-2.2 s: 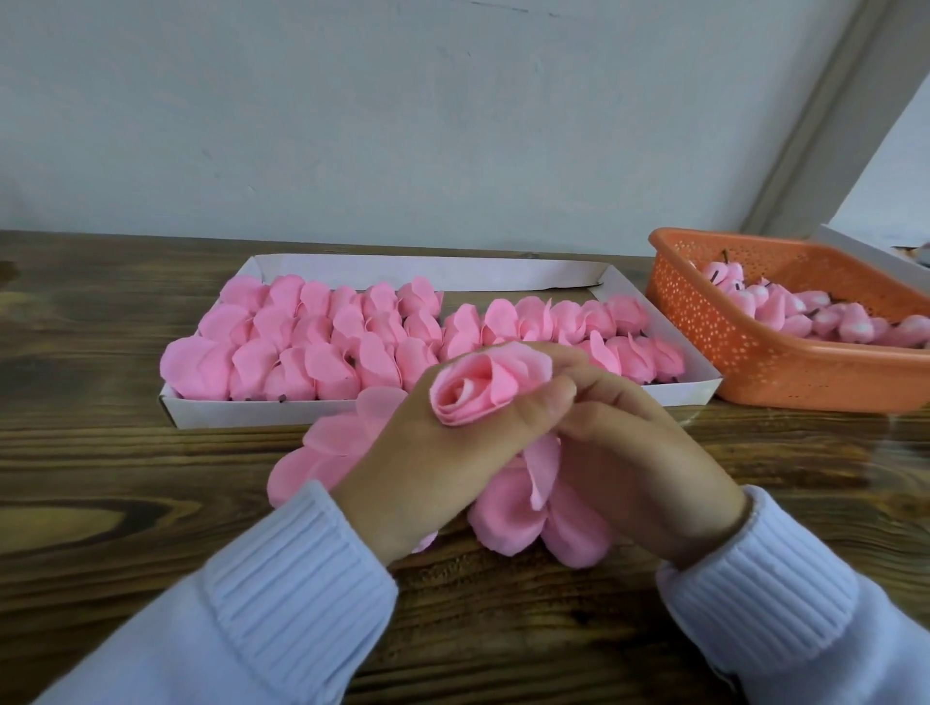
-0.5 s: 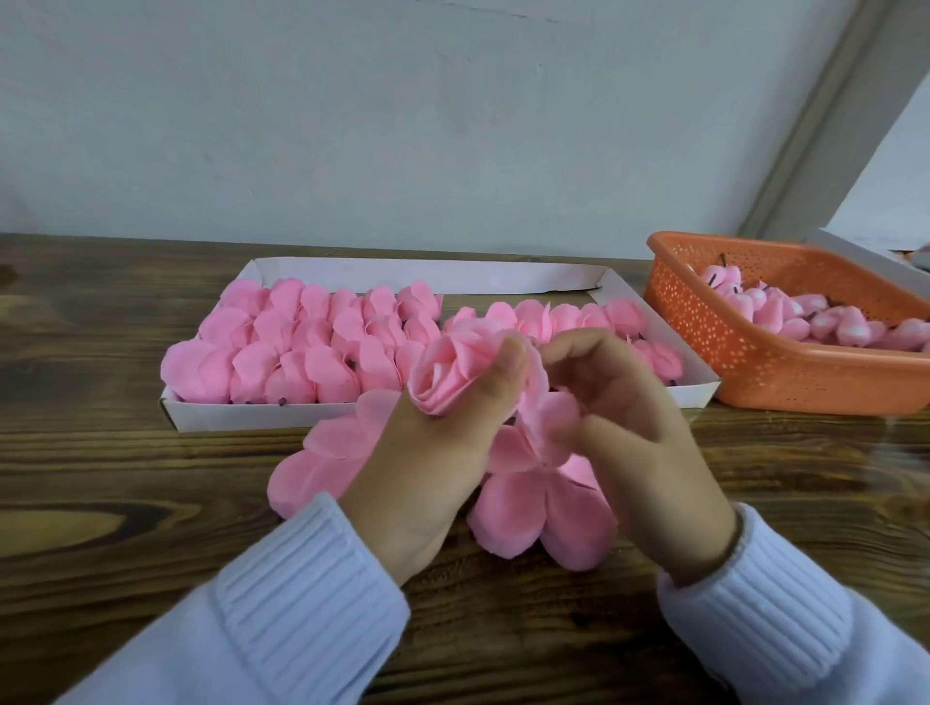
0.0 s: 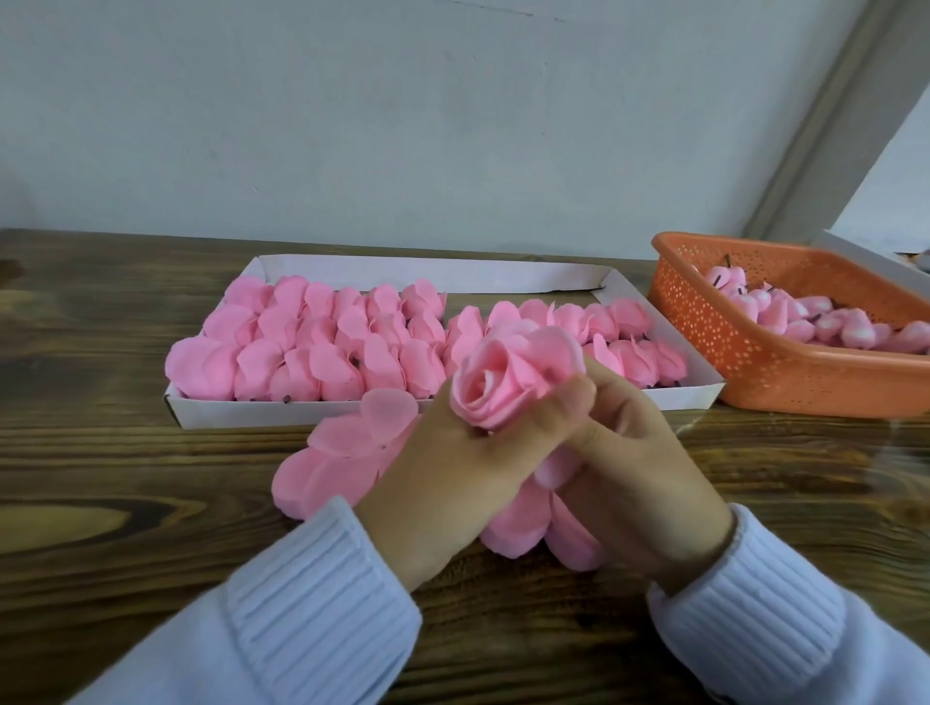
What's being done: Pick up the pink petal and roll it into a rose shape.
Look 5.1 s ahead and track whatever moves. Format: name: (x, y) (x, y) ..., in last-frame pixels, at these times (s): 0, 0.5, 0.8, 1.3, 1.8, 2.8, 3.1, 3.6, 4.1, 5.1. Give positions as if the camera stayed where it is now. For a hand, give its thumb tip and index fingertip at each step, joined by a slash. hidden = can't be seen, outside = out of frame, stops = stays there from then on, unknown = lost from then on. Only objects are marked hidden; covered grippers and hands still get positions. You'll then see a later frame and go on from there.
pink rolled rose: (511, 375) (512, 388) (474, 367) (465, 363) (511, 393) (503, 390) (507, 391) (491, 394) (503, 399) (510, 406)
right hand: (537, 401)/(490, 368) (549, 404)/(495, 389) (544, 384)/(543, 390) (562, 372)/(560, 373) (579, 362)/(588, 380) (511, 412)/(497, 417) (520, 416)/(503, 415) (519, 398)/(458, 388) (531, 398)/(460, 409) (533, 418)/(467, 437)

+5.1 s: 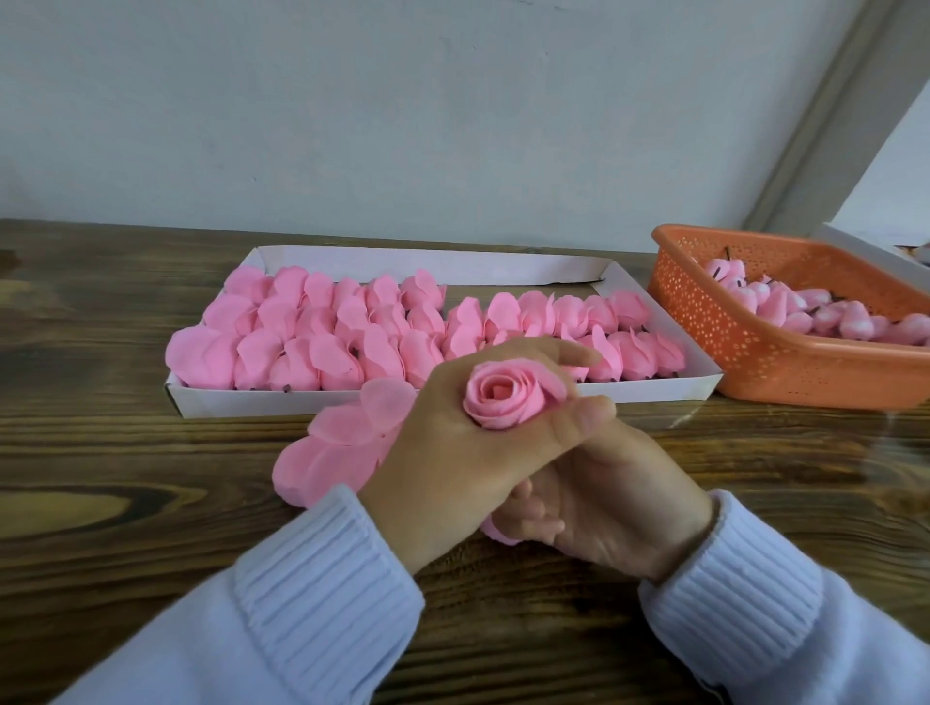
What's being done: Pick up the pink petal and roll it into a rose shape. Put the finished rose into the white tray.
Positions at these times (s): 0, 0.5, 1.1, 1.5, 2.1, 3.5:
pink rolled rose: (509, 392) (485, 388) (492, 395) (485, 391) (427, 375) (437, 285)
left hand: (606, 410)/(596, 407) (588, 380)/(568, 426) (595, 398)/(581, 430) (585, 387)/(579, 416) (523, 332)/(537, 407) (331, 312)/(354, 317)
right hand: (531, 404)/(465, 423) (517, 414)/(445, 403) (505, 412)/(465, 429) (520, 385)/(447, 415) (475, 431)/(451, 391) (445, 278)/(456, 287)

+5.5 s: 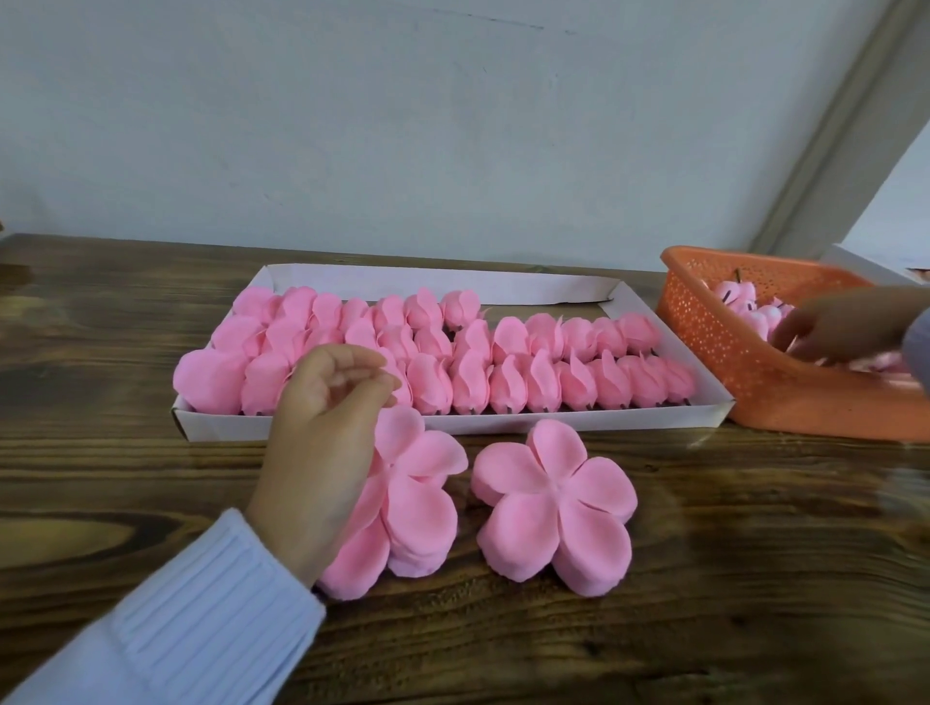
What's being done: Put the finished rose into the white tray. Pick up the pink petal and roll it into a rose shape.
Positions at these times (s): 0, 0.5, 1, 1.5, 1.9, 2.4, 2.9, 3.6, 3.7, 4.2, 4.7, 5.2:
pink rose bud with wire stem: hidden (649, 329) (592, 390) (596, 392) (599, 393) (600, 394) (658, 358) (604, 395) (604, 395) (590, 404) (550, 444) (499, 426)
pink five-lobed petal sheet: (555, 496) (555, 496) (555, 496) (555, 496) (555, 496) (555, 496) (547, 473) (538, 434) (539, 431) (536, 438) (549, 457) (546, 464)
left hand: (378, 374)/(388, 354) (450, 395)/(463, 379) (512, 458)/(504, 441) (506, 450)/(520, 427) (498, 468)/(518, 452) (495, 465)/(502, 454) (532, 418)/(515, 430) (519, 410)/(550, 407) (531, 436)/(558, 407) (507, 422)/(542, 411) (542, 506)/(592, 436) (544, 439)/(567, 447)
right hand: (735, 394)/(722, 390) (648, 307)/(659, 369) (597, 382)/(558, 410) (597, 385)/(560, 411) (601, 385)/(566, 410) (602, 388)/(573, 415) (671, 344)/(618, 367) (595, 410)/(568, 390) (586, 409)/(569, 389) (566, 419)/(552, 400) (523, 482)/(527, 421) (527, 458)/(523, 406)

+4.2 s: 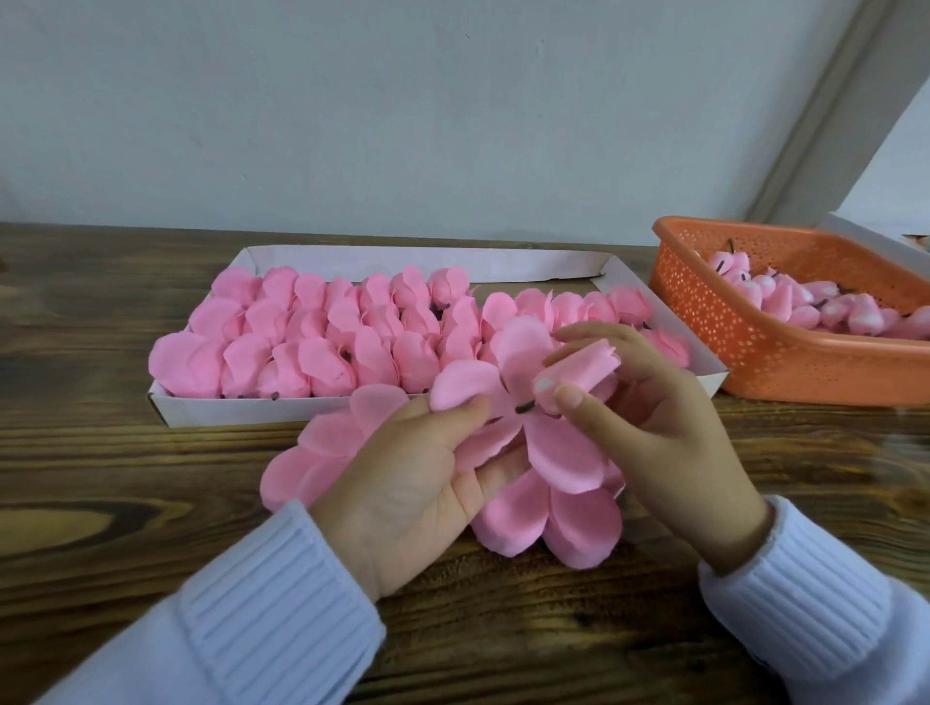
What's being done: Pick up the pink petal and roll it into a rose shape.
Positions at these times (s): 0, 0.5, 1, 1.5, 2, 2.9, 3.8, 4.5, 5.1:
pink rose bud with wire stem: (577, 374) (537, 416) (484, 400) (508, 430) (523, 442) (496, 403) (458, 419) (481, 443) (474, 438)
pink five-lobed petal sheet: (523, 411) (536, 429) (533, 436) (535, 452) (535, 449) (536, 419) (500, 424) (510, 435) (515, 443)
left hand: (493, 397)/(530, 385) (529, 479)/(581, 407) (530, 411)/(555, 419) (564, 433)/(573, 384) (574, 469)/(567, 446) (564, 397)/(581, 367) (552, 400)/(562, 361) (589, 431)/(590, 434) (582, 421)/(585, 419)
right hand: (553, 390)/(538, 371) (509, 455)/(512, 393) (513, 431)/(508, 379) (555, 391)/(573, 327) (546, 406)/(565, 344) (534, 435)/(533, 355) (547, 397)/(537, 396) (552, 407)/(539, 404) (521, 460)/(494, 365)

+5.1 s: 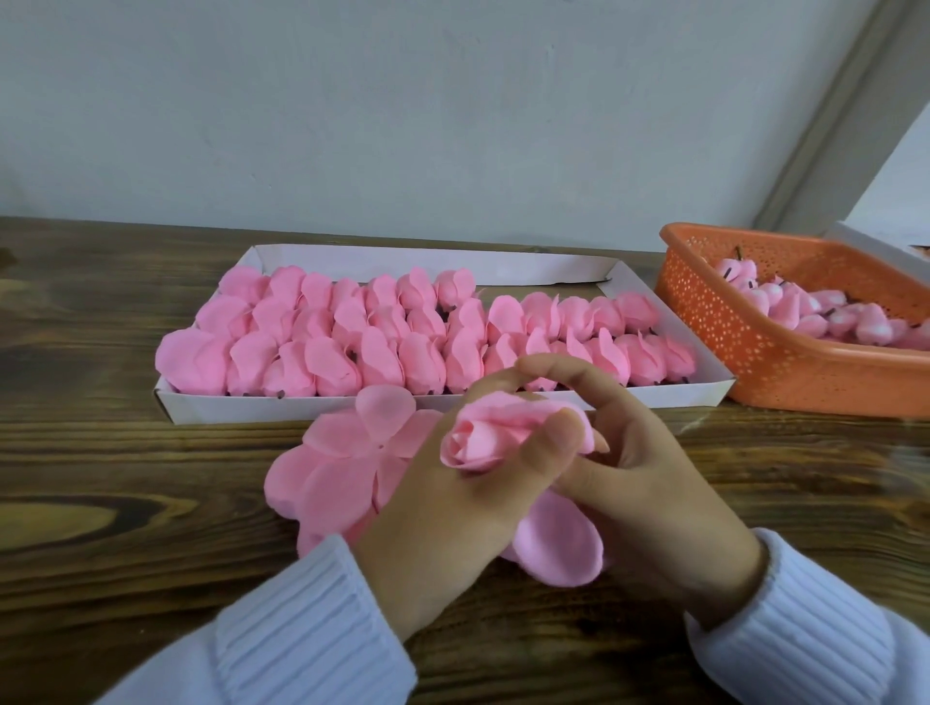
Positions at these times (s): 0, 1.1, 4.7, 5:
pink rose bud with wire stem: (482, 440) (461, 423) (519, 462) (520, 449)
pink five-lobed petal sheet: (523, 446) (508, 427) (529, 457) (526, 440)
left hand: (594, 425)/(594, 424) (571, 410)/(606, 383) (574, 509)/(611, 452) (598, 473)/(600, 483)
right hand: (530, 464)/(502, 367) (542, 410)/(576, 363) (560, 439)/(505, 419) (550, 441)/(513, 394)

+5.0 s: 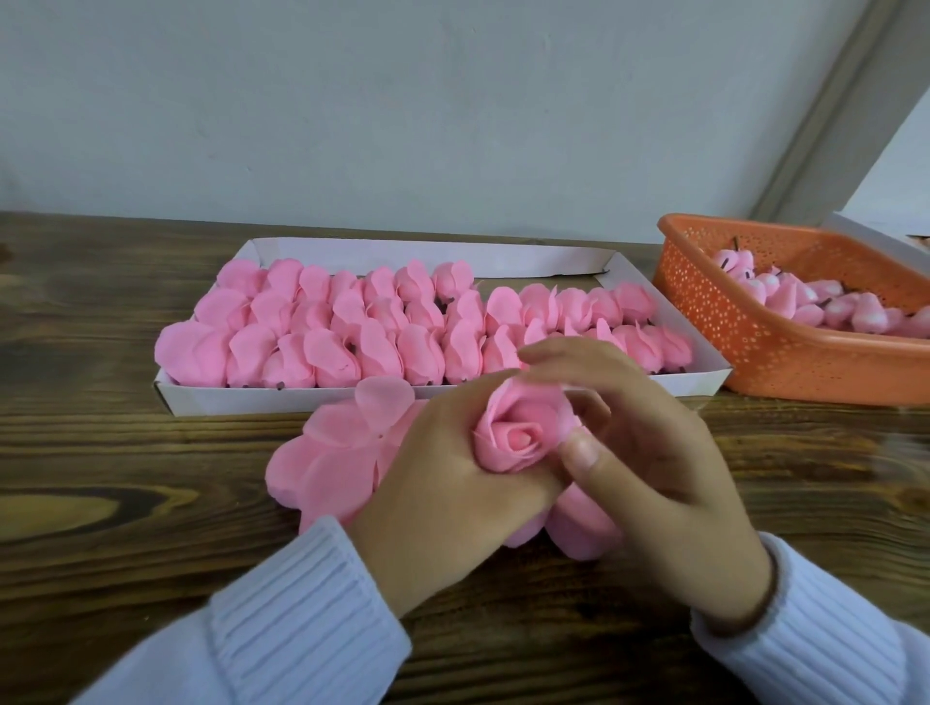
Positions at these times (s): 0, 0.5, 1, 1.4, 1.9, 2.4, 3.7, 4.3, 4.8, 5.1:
pink rose bud with wire stem: (519, 435) (483, 398) (435, 386) (477, 416) (464, 418) (476, 420) (339, 356) (308, 361) (310, 344) (400, 295)
pink five-lobed petal sheet: (525, 426) (491, 402) (447, 393) (492, 422) (475, 418) (488, 421) (345, 357) (314, 363) (321, 347) (415, 304)
pink five-lobed petal sheet: (369, 442) (369, 442) (369, 442) (369, 442) (369, 442) (369, 442) (369, 442) (389, 447) (517, 310) (535, 366)
left hand: (596, 458)/(598, 466) (585, 424)/(555, 407) (528, 352)/(527, 402) (584, 415)/(603, 407) (581, 415)/(583, 433) (591, 433)/(592, 437) (376, 263)/(402, 363) (273, 283)/(315, 339) (287, 252)/(362, 346) (391, 202)/(471, 301)
right hand: (548, 426)/(511, 381) (508, 444)/(513, 477) (505, 458)/(486, 407) (527, 416)/(481, 475) (523, 444)/(474, 432) (526, 440)/(474, 464) (496, 424)/(482, 413) (383, 386)/(412, 401) (546, 287)/(536, 302) (541, 336)/(554, 351)

